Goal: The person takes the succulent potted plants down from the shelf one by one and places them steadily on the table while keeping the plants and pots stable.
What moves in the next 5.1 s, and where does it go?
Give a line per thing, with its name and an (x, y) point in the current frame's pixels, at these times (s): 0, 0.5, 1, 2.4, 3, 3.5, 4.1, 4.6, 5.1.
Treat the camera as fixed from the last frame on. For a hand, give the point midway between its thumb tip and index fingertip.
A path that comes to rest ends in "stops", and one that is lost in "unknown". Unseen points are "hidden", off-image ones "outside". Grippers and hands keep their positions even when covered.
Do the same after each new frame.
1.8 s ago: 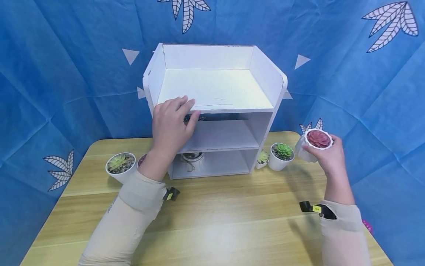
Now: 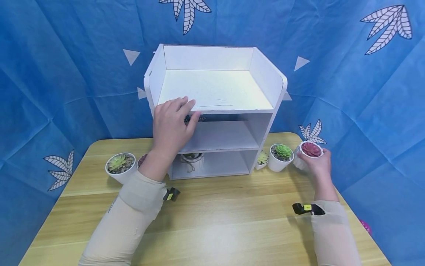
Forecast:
red succulent in white ribbed pot: (308, 155) (306, 157) (303, 160) (302, 162) (303, 163) (302, 163) stops
right hand: (309, 151) (306, 154) (305, 156) (302, 158) (302, 158) (303, 159) (303, 162) (305, 161) (308, 158)

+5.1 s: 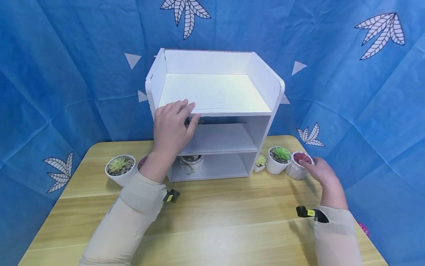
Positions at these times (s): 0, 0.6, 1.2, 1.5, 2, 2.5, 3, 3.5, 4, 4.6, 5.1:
right hand: (306, 160) (302, 159) (300, 155) (299, 154) (296, 151) (293, 146) (286, 142) (277, 137) (271, 132) (260, 124) (255, 113)

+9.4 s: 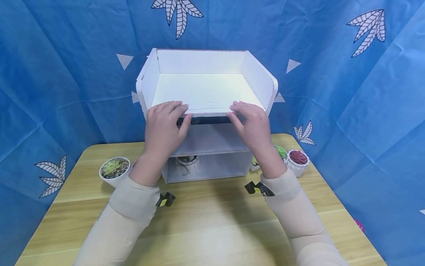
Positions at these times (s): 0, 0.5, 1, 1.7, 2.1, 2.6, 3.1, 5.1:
left hand: (187, 110) (185, 111) (183, 117) (181, 127) (181, 131) (180, 137) (182, 143) (185, 163)

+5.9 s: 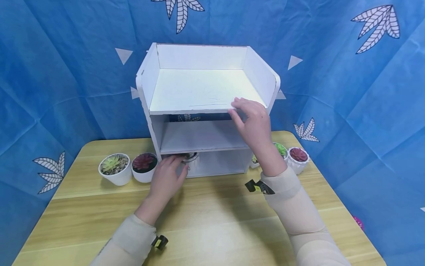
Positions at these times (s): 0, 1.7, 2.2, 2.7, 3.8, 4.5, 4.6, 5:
left hand: (182, 162) (183, 153) (185, 151) (186, 151) (185, 155) (184, 159) (184, 159) (184, 164)

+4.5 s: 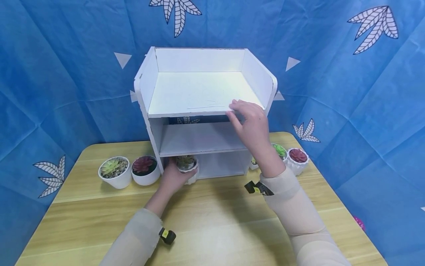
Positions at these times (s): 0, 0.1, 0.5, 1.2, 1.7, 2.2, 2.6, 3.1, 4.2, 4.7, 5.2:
brownish-green succulent in white ribbed pot with twine: (187, 168) (187, 169) (186, 171) (184, 177) (178, 179) (172, 181) (167, 181) (158, 180) (127, 176) (110, 172) (93, 169)
left hand: (183, 161) (183, 161) (183, 166) (181, 172) unknown

